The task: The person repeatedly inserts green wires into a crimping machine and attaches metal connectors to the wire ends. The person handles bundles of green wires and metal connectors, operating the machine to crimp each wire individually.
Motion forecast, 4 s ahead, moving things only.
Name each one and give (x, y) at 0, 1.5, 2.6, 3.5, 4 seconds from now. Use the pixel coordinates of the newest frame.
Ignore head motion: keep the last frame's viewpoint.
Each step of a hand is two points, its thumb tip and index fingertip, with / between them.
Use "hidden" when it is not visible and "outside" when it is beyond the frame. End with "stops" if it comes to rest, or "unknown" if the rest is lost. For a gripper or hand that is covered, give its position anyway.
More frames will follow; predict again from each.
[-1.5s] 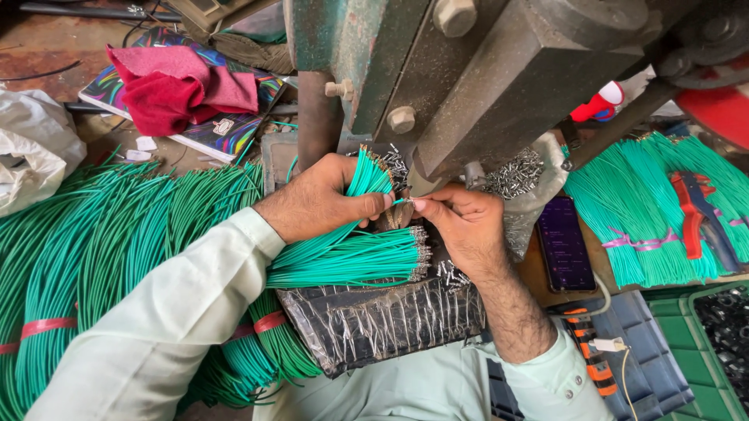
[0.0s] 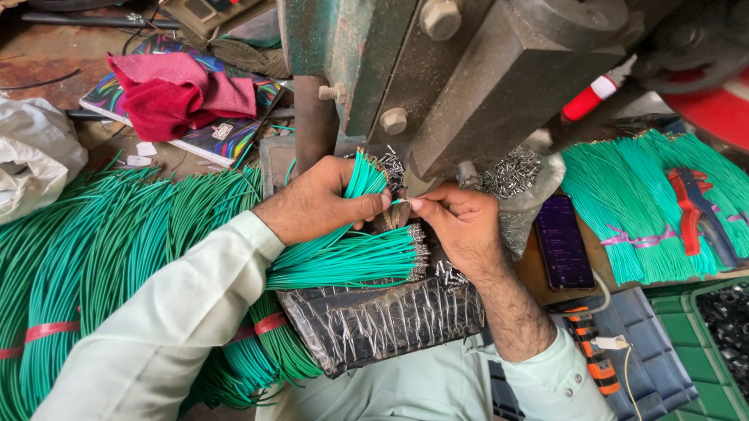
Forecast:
right hand: (415, 205)/(413, 200) (417, 206)/(415, 201) (429, 208)/(425, 200) (453, 263)/(449, 250) (431, 208)/(422, 198)

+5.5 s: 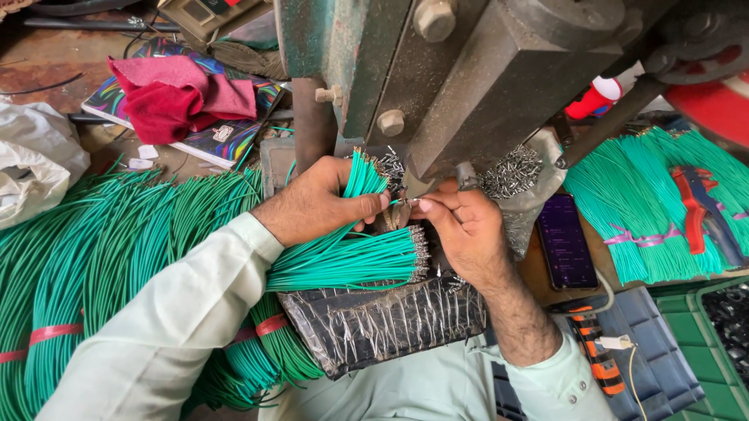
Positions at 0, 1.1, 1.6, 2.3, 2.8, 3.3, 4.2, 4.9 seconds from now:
right hand: (427, 206)/(421, 200) (417, 208)/(411, 197) (454, 263)/(446, 256) (420, 203)/(415, 197) (421, 205)/(413, 198) (473, 280)/(465, 266) (456, 208)/(449, 201) (417, 205)/(411, 199)

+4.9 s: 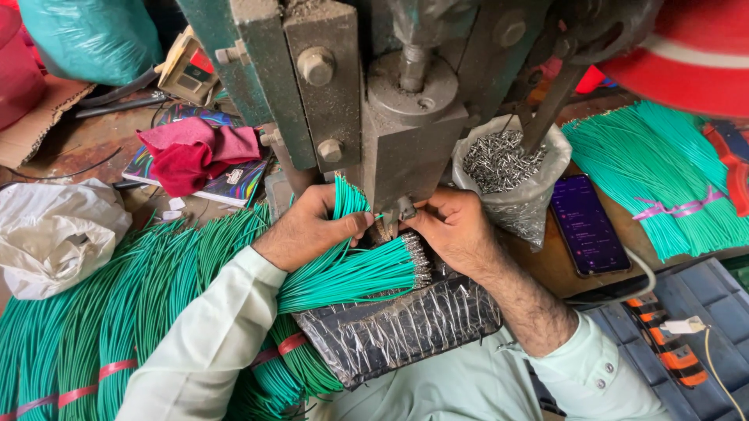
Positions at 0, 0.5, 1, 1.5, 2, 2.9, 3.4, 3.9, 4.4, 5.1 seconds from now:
left hand: (368, 221)/(362, 233) (375, 234)/(378, 219) (370, 226)/(374, 228) (368, 223)/(360, 239) (370, 229)/(371, 228) (371, 221)/(367, 234) (373, 220)/(370, 231) (373, 228)/(370, 234) (371, 223)/(367, 236) (372, 228)/(377, 227)
right hand: (403, 215)/(398, 210) (461, 257)/(456, 247) (427, 211)/(416, 204) (405, 217)/(401, 211) (427, 232)/(416, 222) (407, 214)/(401, 210) (409, 226)/(402, 218) (461, 253)/(458, 244) (406, 217)/(402, 213) (447, 270)/(445, 257)

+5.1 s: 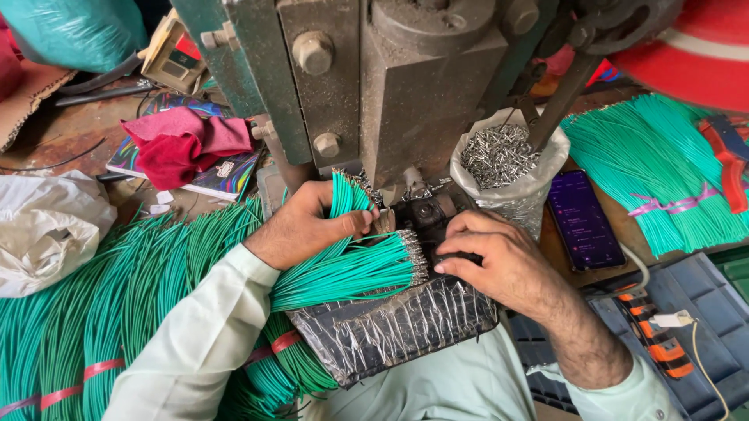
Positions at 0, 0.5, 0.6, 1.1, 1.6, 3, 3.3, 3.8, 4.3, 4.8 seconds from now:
handful of small metal connectors: hidden hidden hidden hidden hidden hidden hidden hidden (491, 153) (476, 236)
right hand: (443, 264)/(441, 250) (412, 210)/(403, 200) (405, 210)/(399, 204) (404, 218)/(399, 210) (456, 278)/(456, 268) (420, 380)/(408, 371) (418, 332)/(410, 320) (460, 404)/(444, 404) (480, 164)/(478, 157) (464, 225)/(459, 222)

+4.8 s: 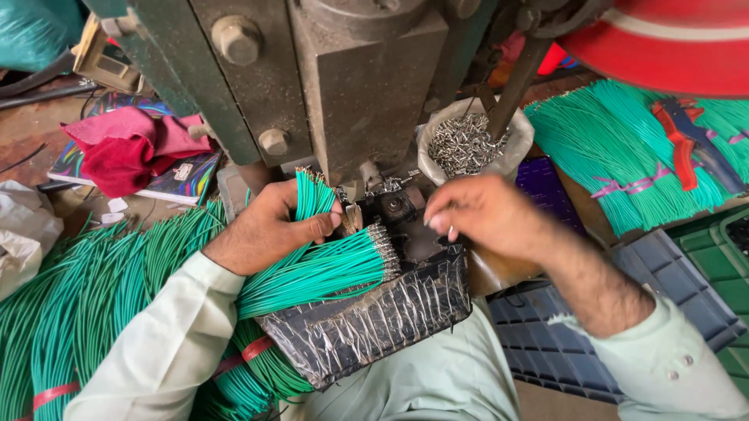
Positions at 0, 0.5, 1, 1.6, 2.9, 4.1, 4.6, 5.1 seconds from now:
handful of small metal connectors: (446, 232) (416, 262) stops
left hand: (335, 223)/(338, 219) (336, 224)/(335, 227) (332, 215)/(330, 227) (339, 227)/(337, 217) (336, 217)/(329, 231) (332, 215)/(330, 227) (332, 215)/(332, 223) (334, 217)/(333, 221)
right hand: (436, 221)/(430, 218) (435, 219)/(431, 215) (369, 207)/(363, 202) (390, 225)/(383, 217) (369, 207)/(364, 201) (372, 203)/(369, 198) (367, 206)/(364, 204) (374, 219)/(367, 209)

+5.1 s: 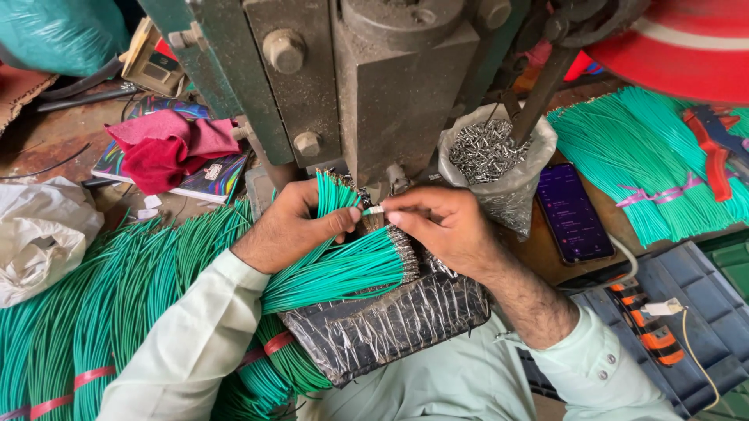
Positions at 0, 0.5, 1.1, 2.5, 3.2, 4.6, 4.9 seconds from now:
right hand: (396, 220)/(389, 210) (434, 236)/(433, 229) (390, 206)/(387, 204) (393, 204)/(390, 203) (389, 207)/(387, 201) (397, 205)/(392, 199) (389, 208)/(387, 206)

